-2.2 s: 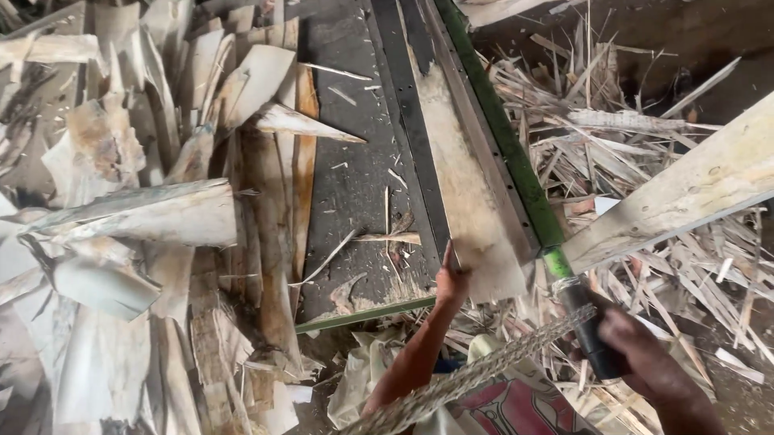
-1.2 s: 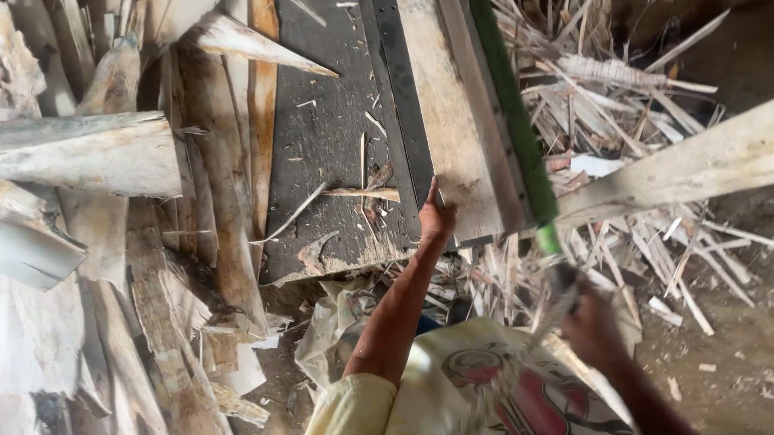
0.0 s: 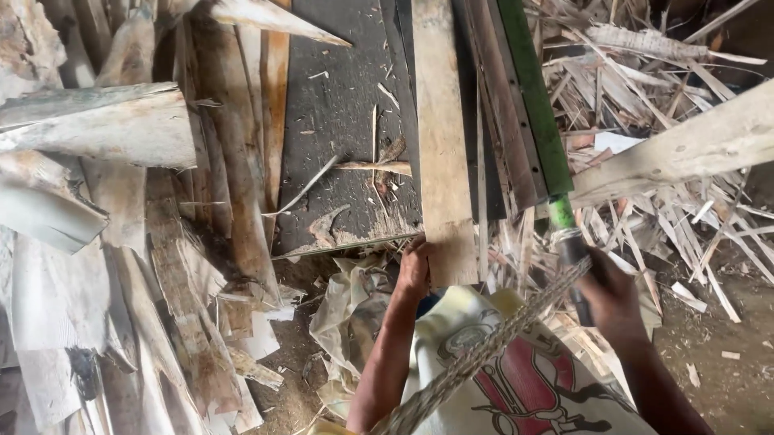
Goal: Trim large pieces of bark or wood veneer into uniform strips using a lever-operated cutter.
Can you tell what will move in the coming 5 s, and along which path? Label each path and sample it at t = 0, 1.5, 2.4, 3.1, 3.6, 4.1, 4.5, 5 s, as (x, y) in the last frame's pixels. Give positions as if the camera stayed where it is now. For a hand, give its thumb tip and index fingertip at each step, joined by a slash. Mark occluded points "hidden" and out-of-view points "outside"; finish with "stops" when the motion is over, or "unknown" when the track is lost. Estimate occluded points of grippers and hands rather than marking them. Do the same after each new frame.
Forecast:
green cutter lever with blade: (532, 109) (546, 102) (533, 101) (528, 112) (504, 106) (529, 100) (555, 76) hidden
flat pale veneer strip: (441, 133) (369, 165) (282, 218) (342, 137) (338, 128) (379, 148) (398, 131) (261, 165)
left hand: (434, 246)/(439, 240) (329, 276)/(331, 274) (228, 304)/(246, 290) (249, 157)/(258, 164) (256, 152)/(261, 156) (369, 235)/(379, 235) (364, 245)/(350, 236) (339, 311)/(343, 296)
right hand: (570, 277)/(571, 256) (562, 277)/(562, 268) (561, 287)/(560, 271) (546, 278)/(556, 255) (538, 278)/(537, 253) (546, 272)/(556, 270) (596, 261)/(584, 248) (501, 247)/(484, 254)

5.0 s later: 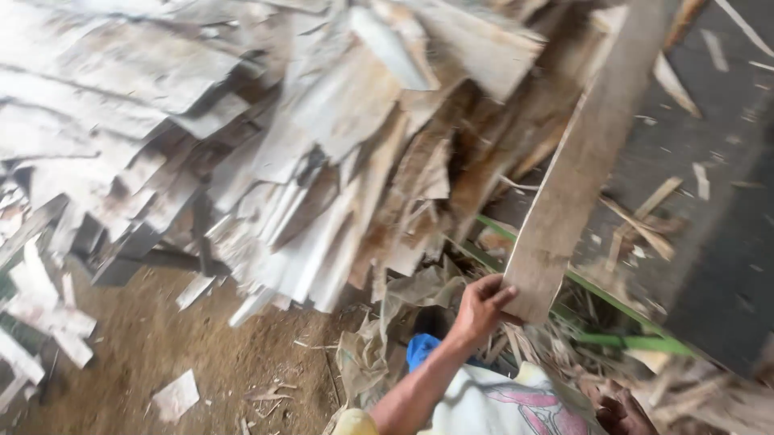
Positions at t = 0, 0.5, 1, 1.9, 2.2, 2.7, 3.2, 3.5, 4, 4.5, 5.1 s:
flat pale veneer strip: (587, 151) (226, 13) outside stops
folded white and brown veneer piece: (397, 46) (397, 46) (397, 46) (431, 69) (460, 89) (473, 85) (621, 127) (608, 174) (584, 119) (526, 120) (554, 132)
tapered stained veneer piece: (478, 42) (478, 42) (478, 42) (569, 209) (556, 260) (559, 299) (650, 360) (661, 377) (646, 338) (658, 335) (723, 361)
left hand: (515, 290)/(520, 285) (282, 120)/(276, 107) (393, 257)/(401, 257) (451, 125)/(440, 128) (451, 130)/(450, 132) (459, 125)/(466, 118) (500, 206)/(511, 206) (488, 263)/(489, 254) (518, 229)/(512, 230) (550, 252)/(534, 241) (564, 289)/(562, 285)
right hand: (627, 389)/(602, 377) (504, 265)/(511, 257) (522, 99)/(546, 107) (618, 286)/(625, 278) (610, 354)/(607, 342) (608, 419)/(610, 413) outside outside outside outside outside

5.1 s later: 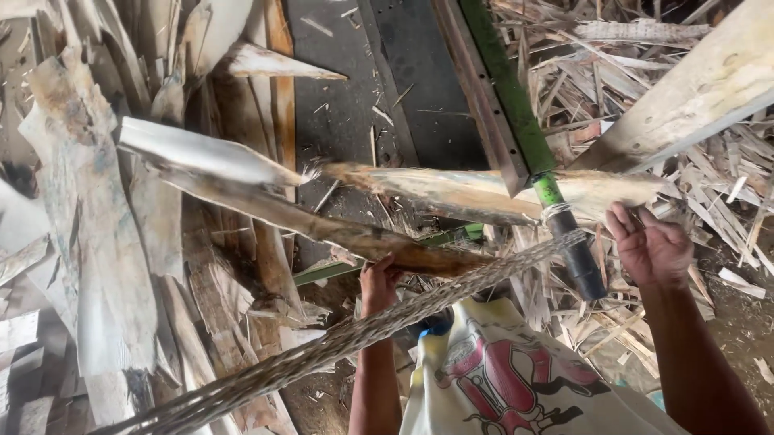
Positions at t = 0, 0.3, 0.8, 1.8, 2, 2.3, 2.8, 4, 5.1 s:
green cutter lever with blade: (508, 97) (508, 97) (508, 97) (508, 97) (501, 93) (494, 109) (458, 108) (497, 103) (490, 102)
folded white and brown veneer piece: (248, 187) (248, 183) (263, 181) (280, 193) (282, 223) (252, 252) (260, 248) (359, 198) (366, 162)
tapered stained veneer piece: (490, 193) (484, 191) (484, 207) (449, 160) (449, 160) (449, 160) (473, 120) (512, 87) (512, 87)
left hand: (387, 254)/(387, 248) (372, 250)/(374, 245) (319, 206)/(317, 206) (365, 209)/(371, 205) (379, 218)/(384, 215) (334, 254)/(339, 249) (323, 269)/(330, 262) (451, 236)/(453, 237) (433, 211)/(436, 212)
right hand: (650, 212)/(640, 204) (626, 197)/(629, 201) (613, 199)/(622, 195) (584, 213)/(573, 200) (581, 260)/(575, 225) (569, 231)/(558, 222) (546, 117)/(542, 117) (540, 255)/(550, 237) (540, 246)/(543, 231)

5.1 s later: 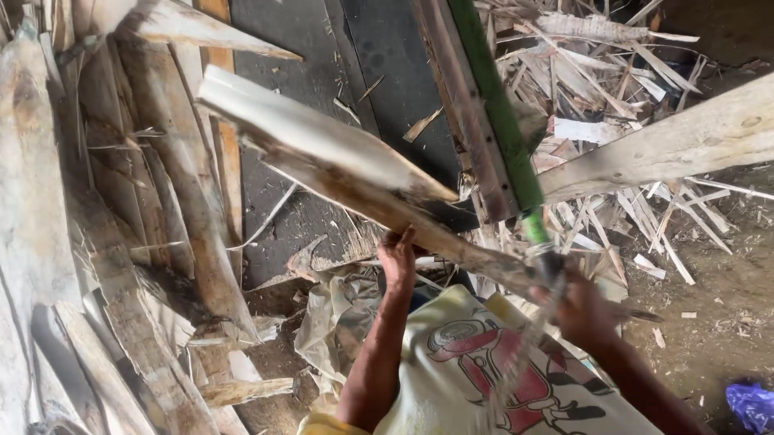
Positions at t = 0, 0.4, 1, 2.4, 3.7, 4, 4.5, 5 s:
green cutter lever with blade: (498, 121) (490, 122) (506, 103) (509, 107) (521, 66) (463, 93) (499, 96) (504, 97)
folded white and brown veneer piece: (333, 163) (255, 207) (346, 85) (317, 157) (352, 143) (349, 130) (338, 135) (380, 133)
left hand: (411, 228)/(413, 226) (341, 247)/(335, 242) (378, 176)/(375, 170) (313, 193)/(321, 194) (366, 166)/(366, 164) (371, 173)/(368, 168) (331, 168)/(330, 168) (380, 195)/(379, 187)
right hand: (534, 286)/(535, 266) (523, 277)/(523, 276) (558, 280)/(555, 256) (581, 299)/(574, 266) (574, 273)/(582, 241) (512, 270)/(511, 252) (539, 275)/(544, 264) (535, 276)/(546, 254)

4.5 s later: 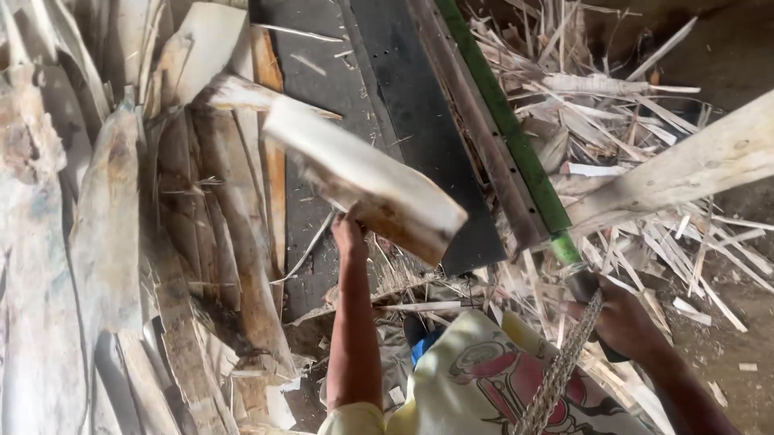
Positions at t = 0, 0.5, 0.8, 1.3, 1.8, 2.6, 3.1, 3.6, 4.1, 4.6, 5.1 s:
green cutter lever with blade: (510, 139) (515, 139) (506, 132) (501, 143) (484, 155) (501, 146) (507, 142) (504, 138) (502, 151) (512, 134) (490, 154)
folded white and brown veneer piece: (365, 179) (403, 175) (427, 142) (439, 139) (438, 139) (377, 158) (393, 144) (432, 150) (447, 141) (444, 134) (443, 129)
left hand: (359, 208)/(357, 208) (404, 232)/(403, 224) (420, 208)/(418, 197) (431, 197)/(426, 184) (429, 198)/(426, 187) (424, 203)/(384, 194) (398, 207)/(378, 180) (444, 210)/(417, 183) (460, 207)/(436, 174) (460, 200)/(436, 168) (460, 203)/(441, 169)
right hand: (564, 306)/(568, 295) (559, 307)/(568, 285) (560, 302)/(566, 281) (546, 308)/(555, 285) (530, 309)/(538, 288) (543, 305)/(559, 285) (550, 308)/(568, 287) (551, 308)/(568, 286) (548, 316)/(562, 294) (570, 307)/(577, 293) (525, 310)/(534, 296)

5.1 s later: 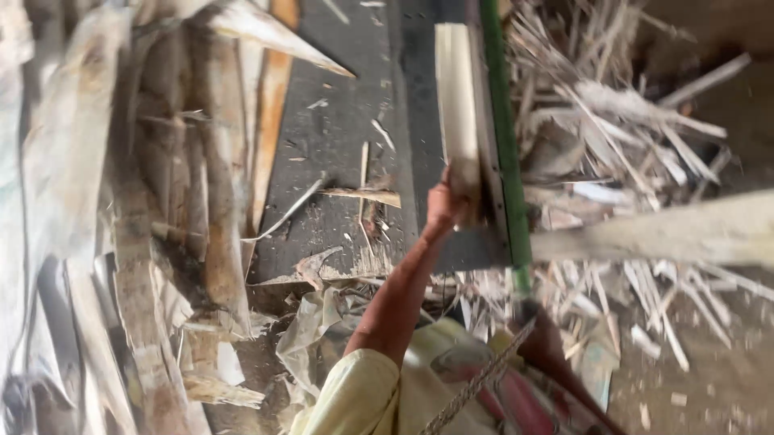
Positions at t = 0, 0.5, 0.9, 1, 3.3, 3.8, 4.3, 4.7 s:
green cutter lever with blade: (504, 157) (502, 157) (513, 149) (518, 146) hidden (515, 127) (530, 144) (544, 168)
folded white and brown veneer piece: (460, 121) (392, 157) (188, 122) outside hidden hidden hidden hidden
tapered stained veneer piece: (556, 151) (556, 151) hidden hidden (630, 74) outside (327, 197) (394, 194)
left hand: (463, 203)/(449, 163) (414, 220)/(394, 200) (262, 229)/(274, 207) (180, 196)/(141, 189) unknown
right hand: (508, 324)/(519, 311) (524, 332)/(535, 318) unknown

